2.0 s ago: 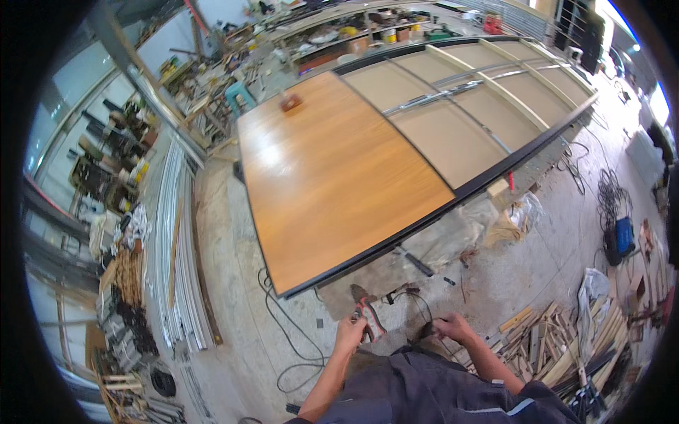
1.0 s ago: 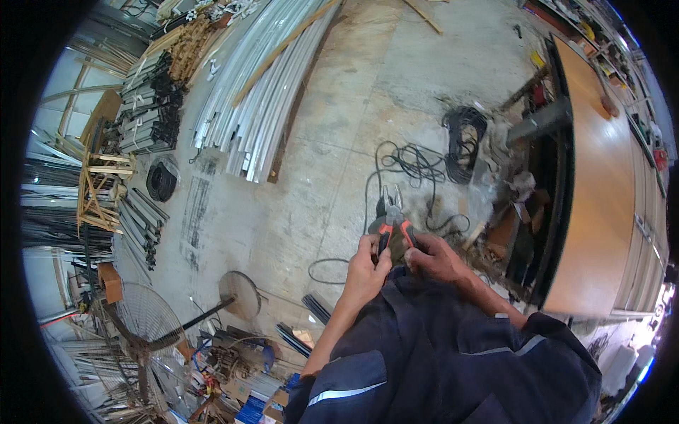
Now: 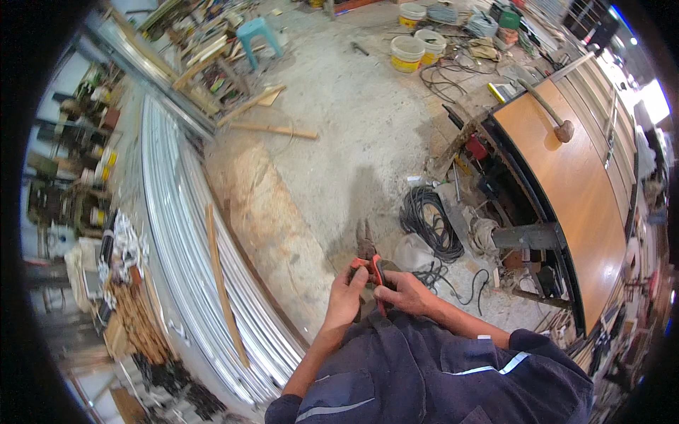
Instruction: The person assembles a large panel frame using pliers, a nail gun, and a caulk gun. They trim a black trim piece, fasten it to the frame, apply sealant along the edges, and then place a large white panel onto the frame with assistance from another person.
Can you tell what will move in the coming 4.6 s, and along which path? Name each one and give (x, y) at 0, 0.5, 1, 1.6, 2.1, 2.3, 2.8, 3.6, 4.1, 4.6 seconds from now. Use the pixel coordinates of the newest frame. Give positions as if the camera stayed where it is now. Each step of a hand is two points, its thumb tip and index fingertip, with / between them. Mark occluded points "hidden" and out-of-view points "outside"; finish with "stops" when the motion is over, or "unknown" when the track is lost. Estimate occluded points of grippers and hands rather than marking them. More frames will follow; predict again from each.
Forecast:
red and black pliers: (368, 260) (329, 99) (359, 45) (436, 19) (499, 34) (513, 37) (547, 61) (558, 87) stops
left hand: (361, 269)/(368, 263) (329, 98)/(335, 101) (361, 42)/(362, 51) (437, 18)/(433, 24) (497, 32)/(492, 34) (510, 34)/(507, 37) (543, 55)/(544, 57) (559, 80)/(559, 85) stops
right hand: (375, 290)/(372, 289) (358, 113)/(356, 116) (423, 66)/(424, 72) (484, 54)/(483, 59) (504, 65)/(504, 72) (512, 65)/(512, 71) (545, 88)/(550, 93) (545, 86)/(549, 89) stops

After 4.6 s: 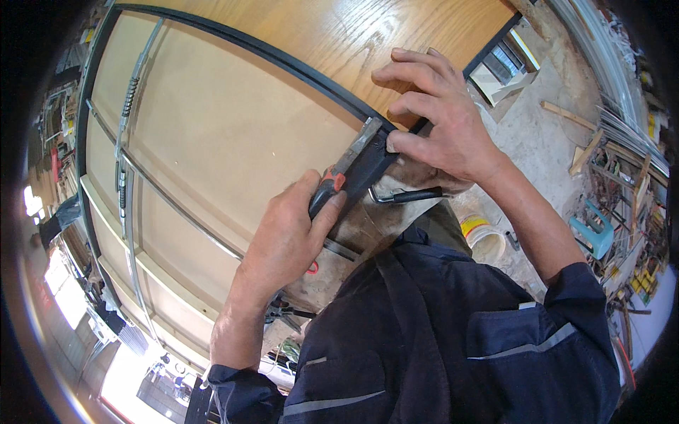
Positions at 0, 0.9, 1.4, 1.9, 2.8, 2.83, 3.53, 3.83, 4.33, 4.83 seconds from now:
red and black pliers: (339, 173) (337, 169) (325, 182) (346, 171) (351, 176) (350, 176) (349, 173) (343, 174) (337, 168) (345, 163)
left hand: (340, 199)/(323, 197) (332, 200)/(315, 202) (328, 212)/(313, 204) (346, 206)/(333, 196) (344, 206)/(328, 207) (344, 206)/(328, 207) (342, 208)/(327, 206) (347, 208)/(334, 200) (338, 197)/(328, 191) (335, 196)/(325, 196)

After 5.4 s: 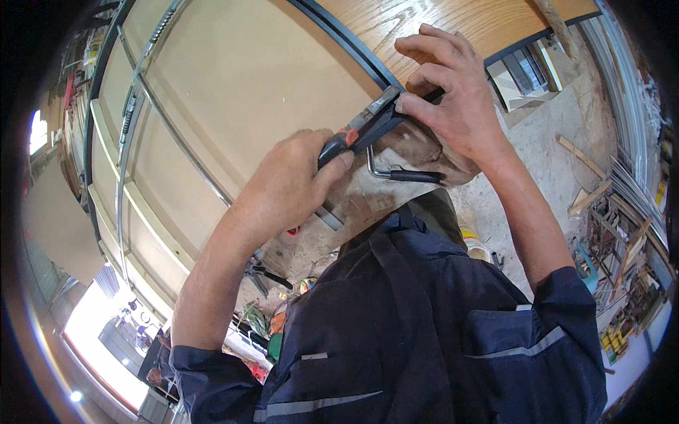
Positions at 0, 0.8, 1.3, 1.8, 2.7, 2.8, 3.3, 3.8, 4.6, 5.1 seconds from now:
red and black pliers: (355, 129) (368, 120) (352, 146) (342, 270) (330, 323) (333, 321) (360, 298) (364, 272) (357, 296) (315, 341)
left hand: (345, 159)/(333, 151) (341, 153)/(329, 153) (354, 187)/(340, 184) (352, 325)/(379, 289) (336, 349)/(354, 329) (334, 347)/(351, 328) (358, 304)/(366, 290) (364, 280)/(376, 269) (355, 305)/(372, 289) (315, 356)/(316, 338)
right hand: (409, 100)/(423, 91) (409, 98)/(419, 88) (412, 90)/(422, 84) (438, 126)/(425, 123) (397, 276)/(393, 271) (393, 280)/(389, 277) (468, 126)/(441, 116) (455, 85)/(410, 83) (427, 195)/(403, 190) (345, 346)/(344, 339)

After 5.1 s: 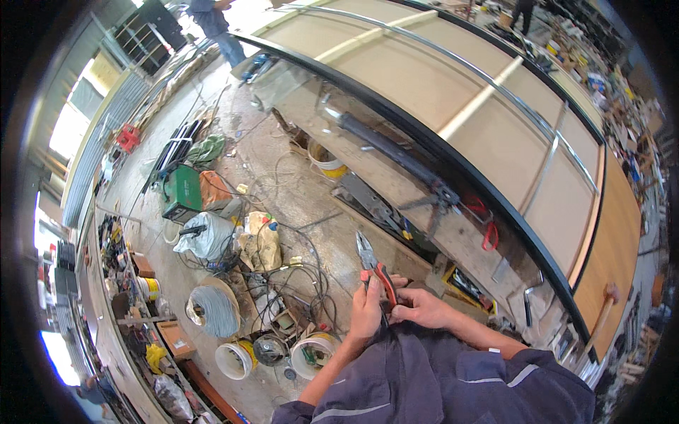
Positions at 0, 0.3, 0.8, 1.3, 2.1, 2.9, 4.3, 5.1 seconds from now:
red and black pliers: (375, 271) (337, 241) (314, 138) (309, 90) stops
left hand: (373, 278)/(391, 275) (340, 245)/(347, 249) (294, 193)/(299, 204) (295, 165)/(294, 173) (328, 169)/(326, 175) (387, 207)/(381, 212) (589, 259)/(584, 242) (352, 308)/(346, 308)
right hand: (392, 312)/(385, 306) (352, 265)/(347, 264) (314, 142)/(313, 148) (345, 201)/(349, 204) (370, 284)/(369, 288) (430, 273)/(432, 270) (466, 372)/(462, 369) (456, 315)/(455, 314)

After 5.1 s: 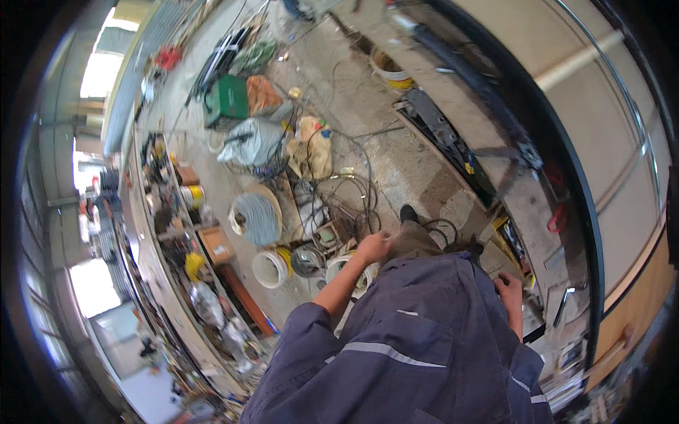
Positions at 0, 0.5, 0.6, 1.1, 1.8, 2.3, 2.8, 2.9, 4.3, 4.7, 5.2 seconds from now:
blue pneumatic nail gun: outside outside outside outside outside outside outside outside (381, 403) outside (606, 357)
white cigarette: hidden hidden outside outside outside outside outside outside (532, 422) stops
translucent beige air hose: hidden hidden hidden hidden (285, 1) (285, 1) (265, 31) (265, 27) (382, 280) (453, 356) (536, 371)
left hand: (396, 243)/(390, 240) (356, 248)/(357, 253) (354, 239)/(356, 243) (275, 101)/(283, 108) (277, 7)/(282, 6) (268, 0)/(270, 2) (232, 3)/(234, 1) outside (454, 193)/(462, 193) (573, 265)/(573, 261) (605, 268)/(605, 262)
right hand: (497, 281)/(496, 278) (431, 185)/(433, 181) (414, 168)/(417, 168) (356, 81)/(360, 81) outside outside outside outside (377, 383)/(379, 383) (493, 421)/(497, 423) (589, 359)/(589, 357)

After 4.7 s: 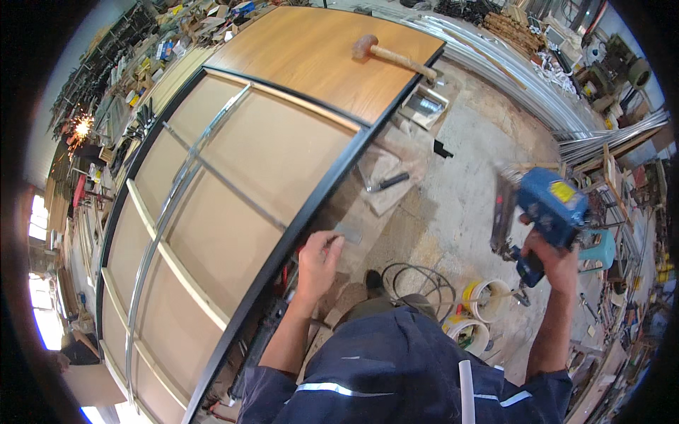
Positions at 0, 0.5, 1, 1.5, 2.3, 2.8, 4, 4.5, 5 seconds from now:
blue pneumatic nail gun: (541, 217) (401, 96) (365, 92) (345, 91) (258, 61) (230, 58) (255, 98) (252, 156) (303, 333)
translucent beige air hose: (477, 302) (464, 175) (445, 154) (434, 157) (366, 75) (341, 78) hidden (365, 228) (461, 380)
left hand: (339, 240)/(336, 234) (325, 162)/(320, 163) (325, 160)/(321, 163) (306, 189)/(302, 187) (298, 202)/(294, 201) (304, 204)/(297, 205) (302, 185)/(296, 193) (372, 245)/(359, 238) outside
right hand: (531, 238)/(533, 223) (416, 118)/(415, 115) (378, 106)/(380, 107) (357, 101)/(362, 97) (265, 68)/(273, 65) (234, 62)/(238, 59) (268, 83)/(269, 85) (253, 123)/(230, 144) (278, 313)/(282, 324)

